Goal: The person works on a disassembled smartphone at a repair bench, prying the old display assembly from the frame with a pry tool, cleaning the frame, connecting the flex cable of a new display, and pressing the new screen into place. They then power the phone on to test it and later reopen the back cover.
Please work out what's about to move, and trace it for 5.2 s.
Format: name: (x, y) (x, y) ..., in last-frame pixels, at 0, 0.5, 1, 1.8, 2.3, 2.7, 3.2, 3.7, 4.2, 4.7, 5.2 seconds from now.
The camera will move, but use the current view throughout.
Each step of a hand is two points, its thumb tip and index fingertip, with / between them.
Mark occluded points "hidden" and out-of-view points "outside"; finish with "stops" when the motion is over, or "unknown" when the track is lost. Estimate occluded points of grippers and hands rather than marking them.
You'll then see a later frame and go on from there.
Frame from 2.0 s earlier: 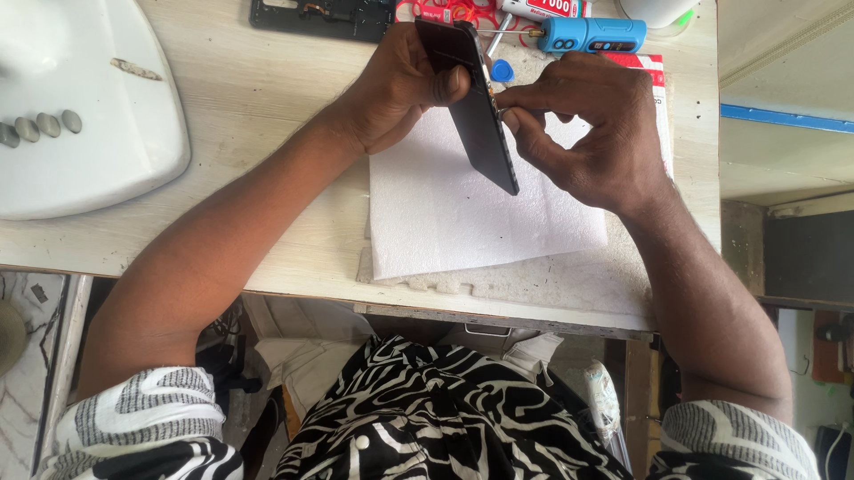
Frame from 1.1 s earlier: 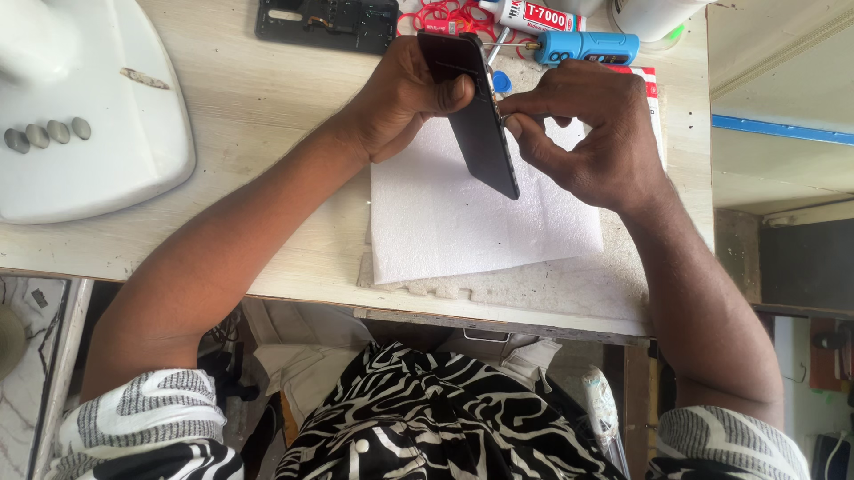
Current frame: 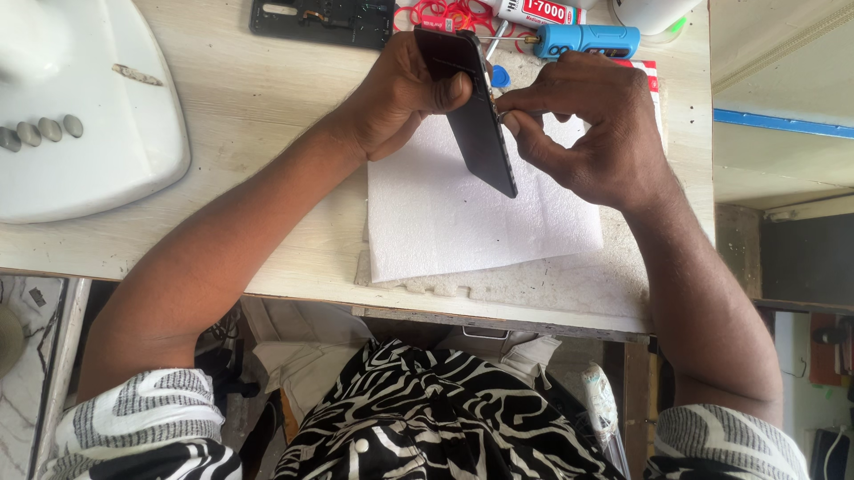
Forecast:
black smartphone: (470, 113) (469, 112) (470, 110) (470, 112) (467, 110) (457, 126) (490, 94) (479, 107) (488, 105) (489, 132) (487, 136)
metal tweezers: hidden hidden hidden hidden (523, 105) (487, 206) (502, 173) (505, 164) (565, 74) (508, 104) hidden
left hand: (467, 93)/(477, 82) (465, 90)/(477, 82) (462, 83)/(463, 81) (464, 94)/(477, 79) (452, 89)/(467, 67) (424, 141)/(424, 117) (478, 129)/(466, 94) (467, 109)/(456, 85) (470, 92)/(456, 65) (460, 122)/(455, 98) (459, 131)/(455, 102)
right hand: (510, 124)/(508, 111) (508, 124)/(506, 110) (508, 114)/(505, 100) (509, 126)/(505, 105) (491, 145)/(500, 106) (457, 158)/(481, 137) (474, 125)/(504, 98) (480, 111)/(496, 98) (569, 83)/(523, 17) (502, 99)/(503, 89) (529, 85)/(514, 50)

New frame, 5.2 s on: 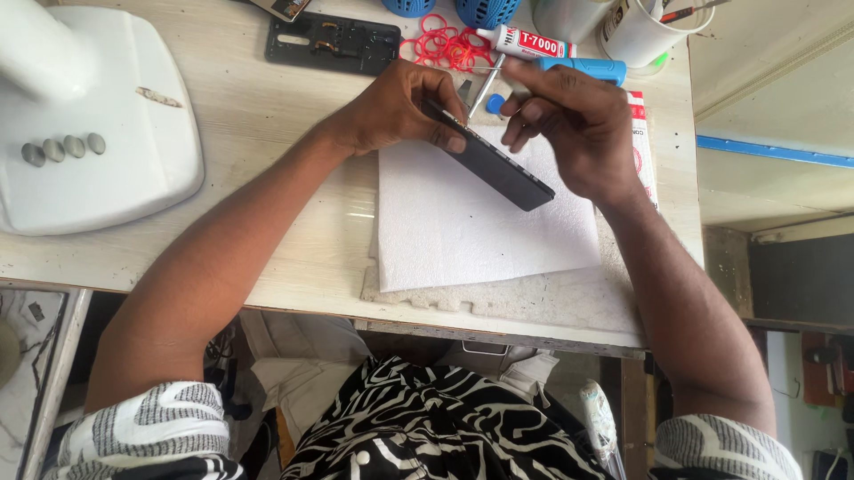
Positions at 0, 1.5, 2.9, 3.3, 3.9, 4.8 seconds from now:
right hand: (527, 111)/(513, 79) (506, 123)/(509, 104) (504, 114)/(506, 103) (504, 115)/(505, 104) (499, 123)/(504, 106) (497, 120)/(503, 106)

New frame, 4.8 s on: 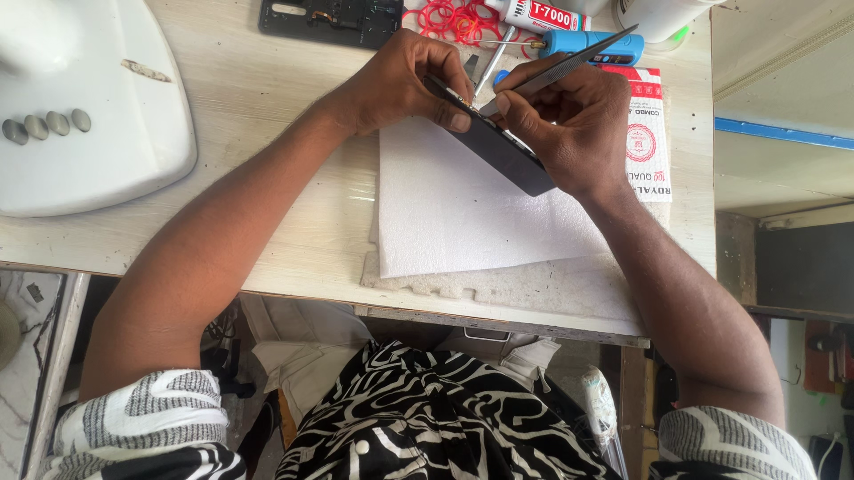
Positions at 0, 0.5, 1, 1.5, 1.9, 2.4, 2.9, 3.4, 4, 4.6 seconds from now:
black smartphone: (492, 141) (492, 142) (493, 142) (494, 141) (493, 142) (493, 141) (494, 142) (492, 141) (494, 138) (470, 106)
metal tweezers: (559, 69) (558, 70) (561, 69) (561, 70) (562, 69) (562, 69) (564, 70) (562, 70) (572, 53) (526, 94)
left hand: (467, 131)/(461, 105) (468, 132)/(458, 105) (468, 131)/(457, 106) (469, 131)/(460, 104) (469, 129)/(460, 103) (469, 128)/(461, 102) (470, 128)/(461, 103) (469, 128)/(460, 103) (473, 122)/(461, 98) (484, 65)/(470, 60)
right hand: (503, 99)/(509, 84) (502, 102)/(506, 83) (501, 102)/(508, 84) (504, 102)/(508, 84) (502, 101)/(506, 85) (501, 101)/(507, 85) (503, 102)/(509, 86) (500, 101)/(506, 85) (535, 68)/(527, 66) (528, 82)/(531, 74)

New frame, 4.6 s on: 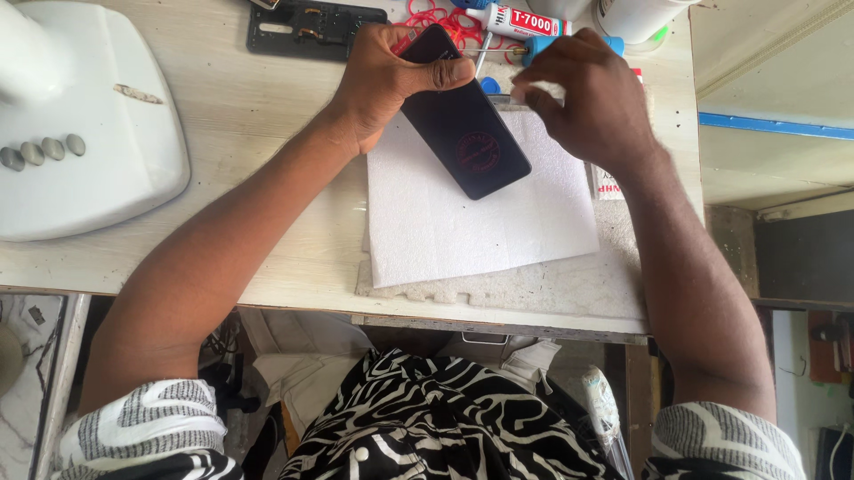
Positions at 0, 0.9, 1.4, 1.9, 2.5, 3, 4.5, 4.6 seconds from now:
black smartphone: (459, 113) (484, 83) (475, 83) (477, 83) (475, 84) (471, 84) (474, 37) (471, 36)
metal tweezers: (514, 99) hidden hidden hidden (533, 101) stops
left hand: (470, 73)/(457, 68) (419, 18)/(503, 27) (421, 28)/(508, 40) (419, 31)/(511, 50) (420, 24)/(511, 46) (422, 18)/(509, 43) outside/(512, 14) outside/(511, 1)
right hand: (516, 87)/(518, 79) (482, 100)/(488, 72) (475, 98)/(490, 80) (488, 96)/(536, 89) (417, 235)/(439, 221) (415, 228)/(434, 214) (414, 174)/(443, 167) (415, 165)/(446, 159)

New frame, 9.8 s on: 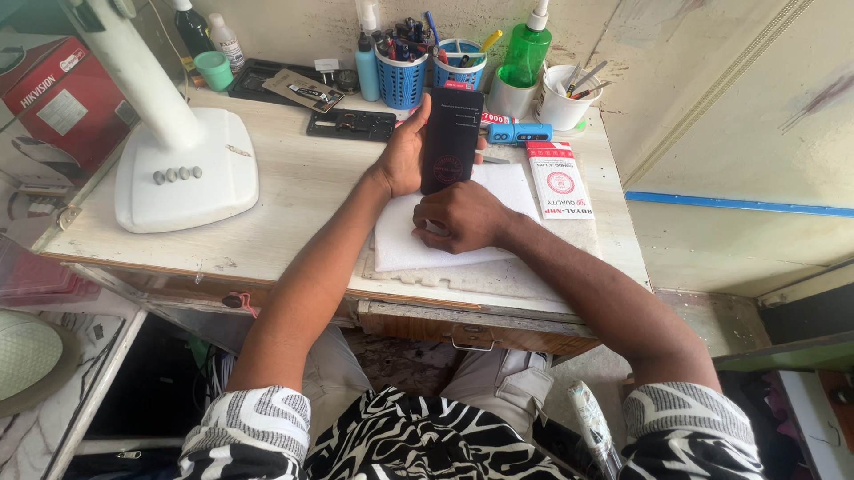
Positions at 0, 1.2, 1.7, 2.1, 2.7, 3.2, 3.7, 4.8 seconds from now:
right hand: (419, 235)/(428, 230) (419, 236)/(429, 229) (418, 236)/(429, 230) (443, 188)/(441, 183) (499, 110)/(481, 128) (485, 125)/(479, 140) (474, 133)/(481, 146) (475, 134)/(481, 146)

